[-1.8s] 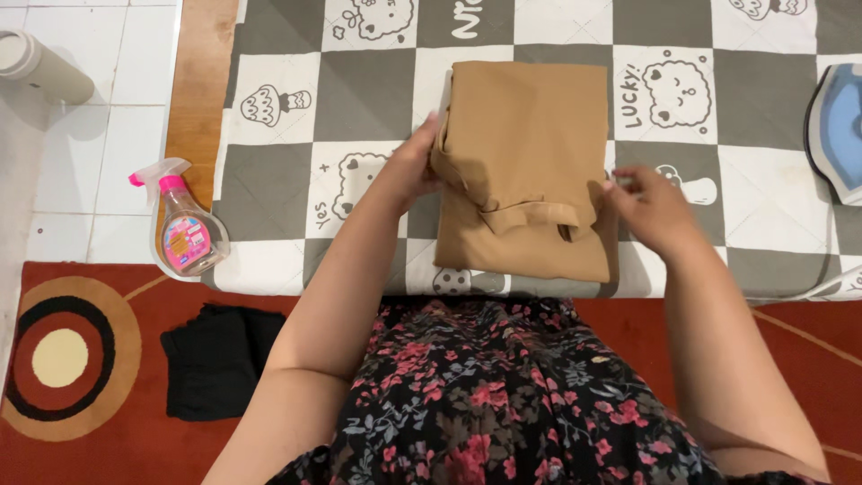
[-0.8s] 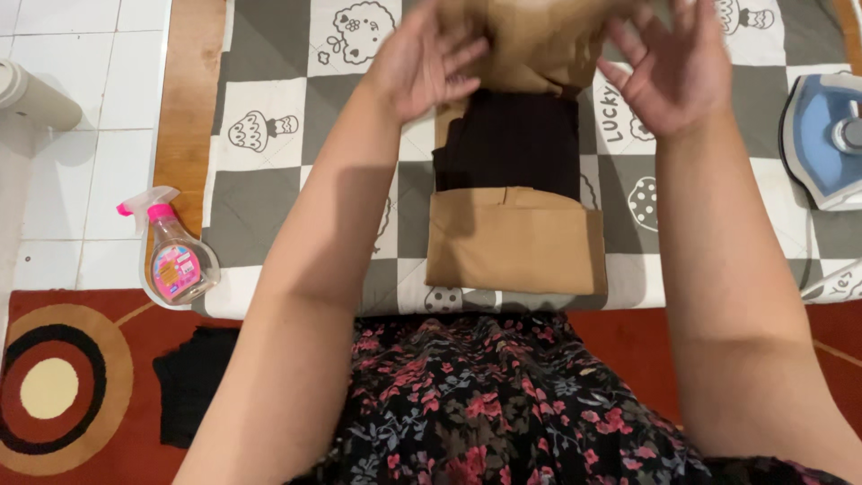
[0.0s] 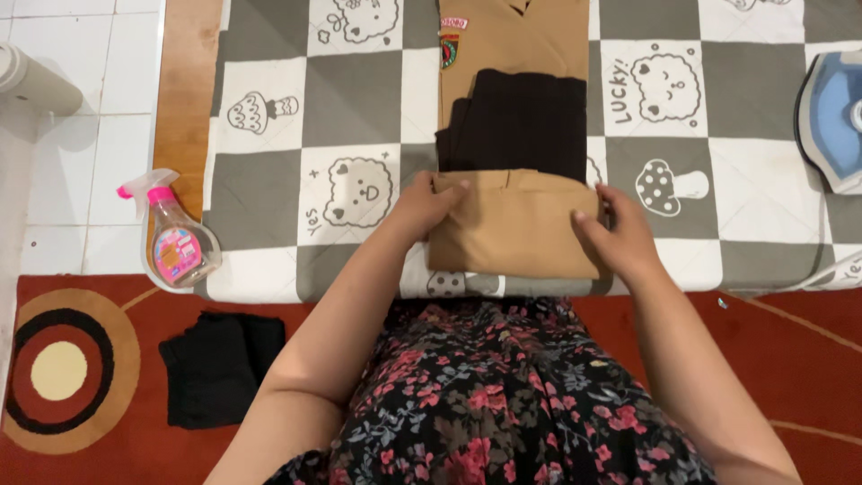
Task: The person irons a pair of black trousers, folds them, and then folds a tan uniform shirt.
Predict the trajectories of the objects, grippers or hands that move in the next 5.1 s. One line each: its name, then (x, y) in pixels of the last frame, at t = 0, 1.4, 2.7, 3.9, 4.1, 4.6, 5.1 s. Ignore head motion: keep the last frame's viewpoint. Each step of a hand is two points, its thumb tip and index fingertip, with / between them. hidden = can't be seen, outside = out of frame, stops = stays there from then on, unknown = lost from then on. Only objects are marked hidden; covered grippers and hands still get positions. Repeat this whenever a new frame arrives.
tan uniform shirt: (516, 182) (521, 238) (531, 280) (518, 100) (520, 99) (516, 121) (528, 89)
folded black trousers: (517, 127) (517, 127) (529, 178) (523, 205) (524, 204) (534, 216) (556, 125)
left hand: (461, 188)/(436, 181) (465, 298)/(474, 291) (483, 246)/(455, 243) (448, 237)/(481, 226) (448, 234)/(481, 226) (434, 250)/(480, 225) (464, 156)/(474, 150)
right hand: (585, 215)/(603, 188) (559, 297)/(561, 299) (581, 224)/(592, 220) (586, 237)/(563, 219) (585, 237)/(561, 221) (589, 261)/(573, 237) (608, 149)/(591, 128)

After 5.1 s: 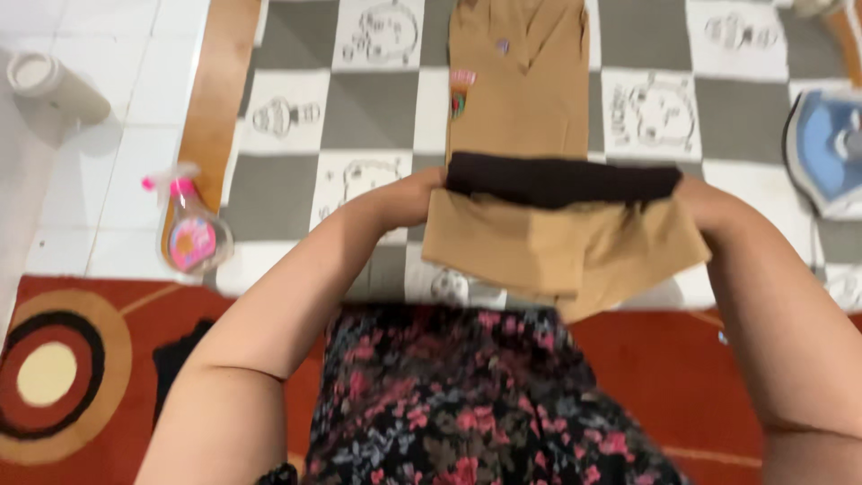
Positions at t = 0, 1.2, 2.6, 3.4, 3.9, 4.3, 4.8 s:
tan uniform shirt: (532, 141) (516, 69) (519, 70) (521, 79) (441, 42) (398, 174) (384, 179)
folded black trousers: (559, 179) hidden hidden hidden outside hidden hidden
left hand: (466, 202)/(477, 196) (472, 6)/(460, 5) (511, 153)/(494, 108) (538, 75)/(523, 51) (394, 43)/(422, 56) (260, 148)/(303, 150) (323, 148)/(298, 140)
right hand: (610, 202)/(593, 180) (561, 6)/(563, 3) (509, 117)/(532, 81) (558, 73)/(555, 87) (430, 87)/(411, 58) (390, 250)/(350, 223) (425, 166)/(429, 128)

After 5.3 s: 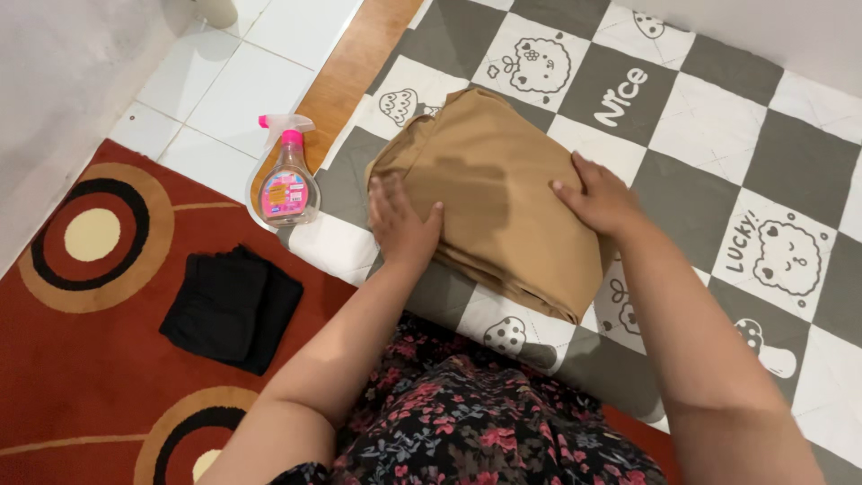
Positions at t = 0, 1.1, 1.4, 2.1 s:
tan uniform shirt: (488, 199) (486, 212) (495, 217) (430, 48)
left hand: (443, 205)/(401, 170) (465, 225)/(443, 239) (441, 219)/(406, 216) (382, 19)/(363, 14)
right hand: (556, 187)/(577, 152) (517, 163)/(549, 153) (525, 182)/(524, 184) (461, 51)/(473, 46)

